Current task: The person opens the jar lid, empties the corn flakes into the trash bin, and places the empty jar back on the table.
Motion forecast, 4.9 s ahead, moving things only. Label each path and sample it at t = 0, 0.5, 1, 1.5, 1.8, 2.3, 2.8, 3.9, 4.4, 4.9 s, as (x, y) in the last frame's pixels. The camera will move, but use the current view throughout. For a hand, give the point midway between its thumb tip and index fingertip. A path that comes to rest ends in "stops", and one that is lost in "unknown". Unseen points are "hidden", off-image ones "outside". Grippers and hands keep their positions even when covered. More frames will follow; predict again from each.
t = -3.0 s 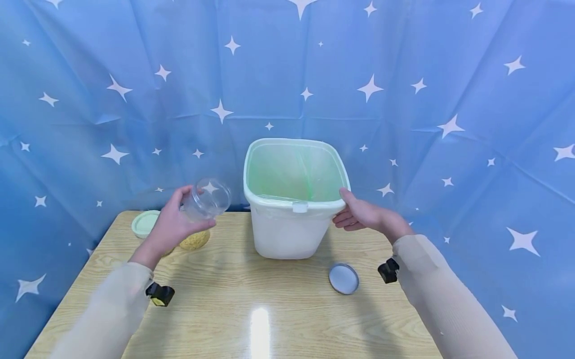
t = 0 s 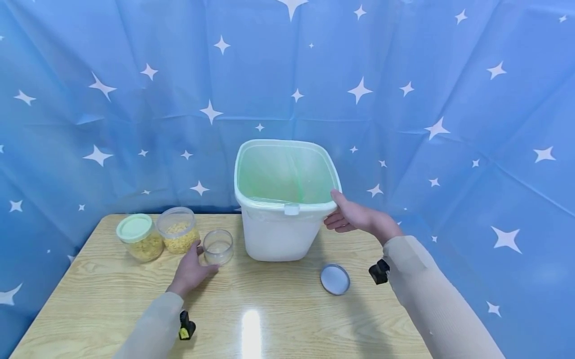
tall clear jar of corn flakes: (143, 245) (143, 245) (143, 245) (143, 245) (144, 245) (145, 244) (148, 243) (143, 251) (148, 258) (173, 274)
light green jar lid: (134, 227) (134, 227) (134, 227) (134, 227) (134, 229) (137, 228) (138, 228) (131, 236) (137, 244) (165, 257)
left hand: (214, 253) (192, 263) (158, 264) (144, 263) (147, 257) (148, 251) (154, 247) (149, 254) (156, 261) (181, 274)

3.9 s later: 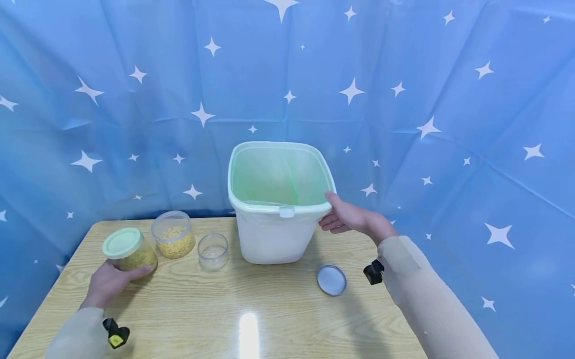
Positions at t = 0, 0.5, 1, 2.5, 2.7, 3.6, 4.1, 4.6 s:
tall clear jar of corn flakes: (135, 257) (140, 265) (166, 281) (235, 291) (240, 292) (247, 293) (249, 296) (247, 298)
light green jar lid: (122, 242) (128, 251) (157, 263) (245, 274) (252, 277) (263, 279) (266, 282) (265, 288)
left hand: (141, 260) (148, 267) (175, 280) (243, 296) (248, 297) (254, 299) (256, 305) (253, 307)
right hand: (330, 206) (330, 206) (339, 202) (290, 287) (273, 285) (269, 287) (272, 290) (268, 292)

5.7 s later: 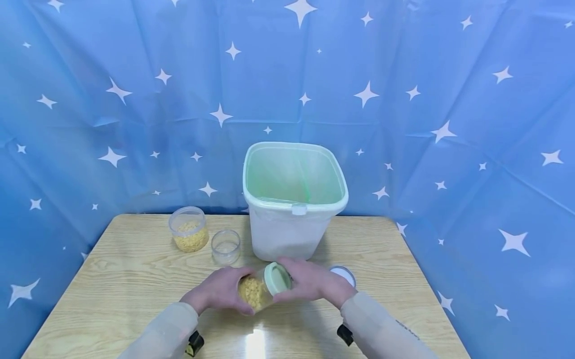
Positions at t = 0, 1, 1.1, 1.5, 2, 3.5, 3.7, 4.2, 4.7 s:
light green jar lid: (278, 279) (280, 280) (280, 281) (280, 281) (279, 279) (307, 273) (314, 274) (329, 281) (319, 286)
right hand: (280, 284) (284, 281) (283, 284) (280, 283) (284, 278) (309, 273) (317, 273) (332, 280) (322, 286)

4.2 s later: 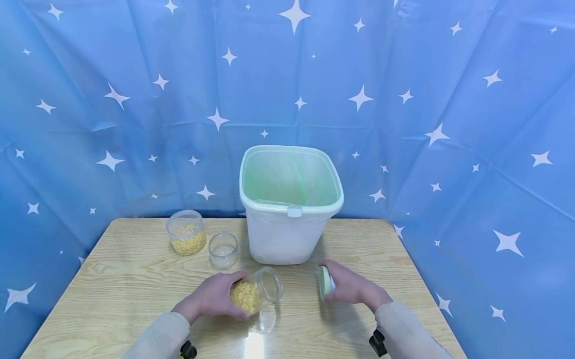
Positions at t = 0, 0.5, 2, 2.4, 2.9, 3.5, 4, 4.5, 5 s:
tall clear jar of corn flakes: (256, 291) (256, 292) (254, 292) (252, 292) (245, 283) (226, 261) (208, 237) (198, 210) (197, 193)
light green jar lid: (325, 282) (315, 288) (307, 289) stops
left hand: (256, 296) (256, 297) (254, 297) (251, 296) (244, 288) (225, 269) (210, 244) (202, 221) (201, 202)
right hand: (328, 281) (319, 288) (317, 290) (329, 279) (344, 272) (353, 253) (357, 239) (360, 220) (355, 208)

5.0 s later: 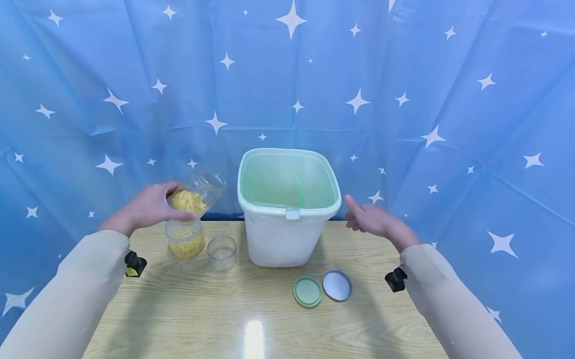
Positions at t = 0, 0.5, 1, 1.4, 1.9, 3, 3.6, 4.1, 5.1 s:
tall clear jar of corn flakes: (196, 195) (203, 181) (213, 174) (224, 171) (233, 168) (240, 165) (246, 166) (249, 167) (251, 168)
left hand: (200, 204) (206, 189) (216, 181) (223, 178) (230, 173) (235, 164) (239, 163) (243, 163) (245, 164)
right hand: (352, 210) (342, 208) (337, 209) stops

